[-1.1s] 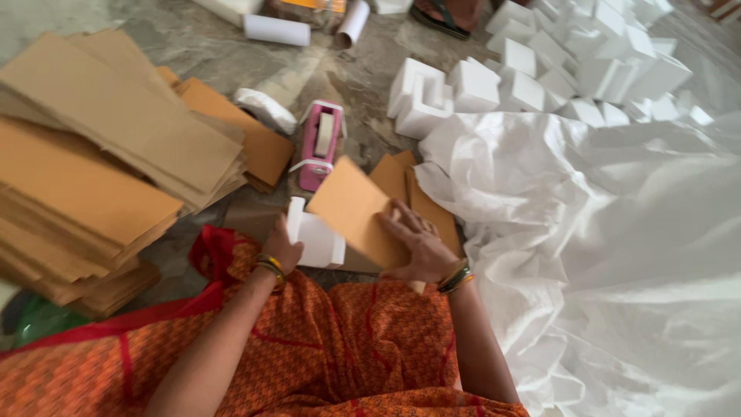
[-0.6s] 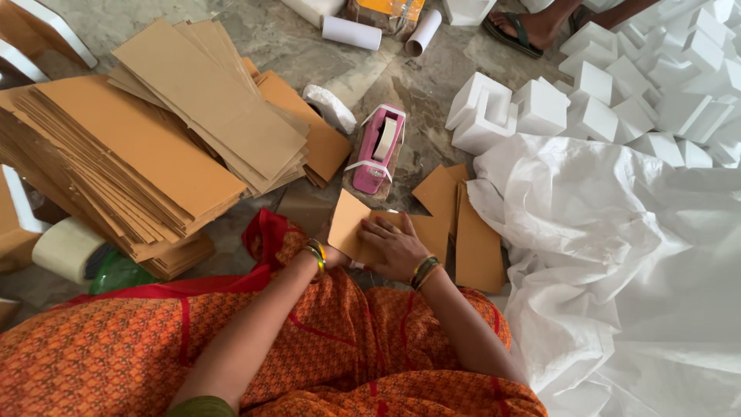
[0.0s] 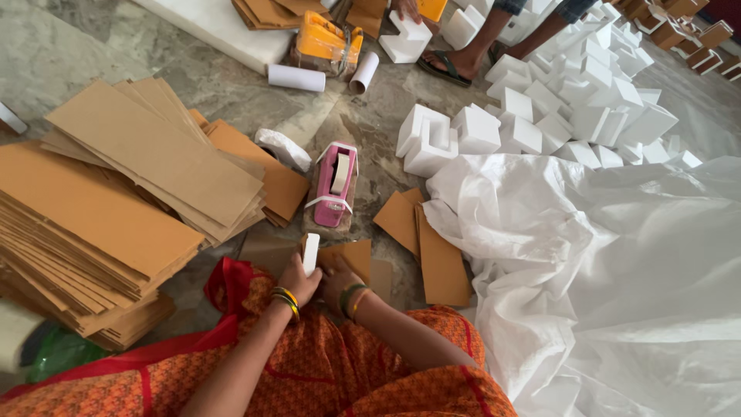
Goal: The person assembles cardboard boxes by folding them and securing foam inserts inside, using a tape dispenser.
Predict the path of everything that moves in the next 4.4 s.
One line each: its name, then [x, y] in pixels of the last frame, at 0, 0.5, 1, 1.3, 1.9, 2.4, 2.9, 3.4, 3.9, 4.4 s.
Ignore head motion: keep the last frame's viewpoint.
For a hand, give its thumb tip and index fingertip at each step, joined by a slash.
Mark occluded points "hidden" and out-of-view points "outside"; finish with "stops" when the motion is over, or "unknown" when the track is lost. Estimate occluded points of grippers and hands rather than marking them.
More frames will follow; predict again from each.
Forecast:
white U-shaped foam insert: [315, 259] [315, 260] [331, 262] [333, 266] [338, 264] [340, 258] [322, 256] [331, 263] [356, 285] [332, 273]
orange cardboard liner sheet: [345, 259] [333, 273] [332, 274] [331, 273] [332, 275] [339, 283] [326, 267] [329, 270] [349, 289] [331, 272]
long tan cardboard strip: [380, 278] [389, 276] [367, 292] [354, 302] [362, 305] [304, 250] [347, 304] [361, 306] [334, 355] [318, 345]
left hand: [320, 270]/[300, 252] [321, 270]/[298, 242] [319, 270]/[299, 253] [318, 268]/[295, 247] [314, 265]/[305, 246] [320, 266]/[318, 239] [312, 278]/[293, 243] [306, 266]/[294, 242] [350, 268]/[344, 236] [317, 230]/[316, 231]
right hand: [327, 306]/[321, 294] [351, 273]/[359, 236] [351, 277]/[376, 240] [344, 268]/[364, 256] [375, 269]/[375, 241] [359, 298]/[334, 288] [352, 295]/[328, 284] [362, 262]/[350, 232] [368, 260]/[363, 237] [340, 263]/[337, 257]

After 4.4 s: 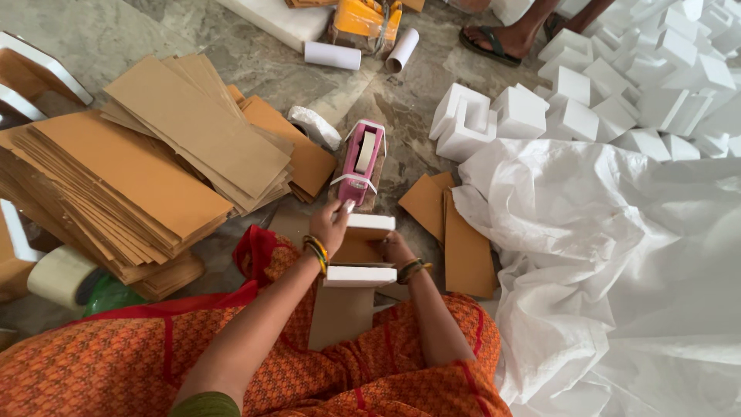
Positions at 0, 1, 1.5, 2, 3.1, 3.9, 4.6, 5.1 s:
white U-shaped foam insert: [362, 249] [358, 244] stops
long tan cardboard strip: [342, 313] [348, 304] [346, 287] stops
left hand: [350, 205]/[349, 206] [347, 227]/[352, 209] [338, 222]/[344, 210] [347, 215]/[355, 204] [352, 235]/[352, 209] [358, 231]/[353, 211] [350, 223]/[355, 213] [344, 222]/[353, 210]
right hand: [371, 241]/[369, 234] [368, 235]/[383, 201] [358, 228]/[359, 203] [358, 226]/[365, 203] [368, 232]/[369, 238] [377, 233]/[371, 231] [368, 210]/[374, 219] [380, 219]/[370, 205]

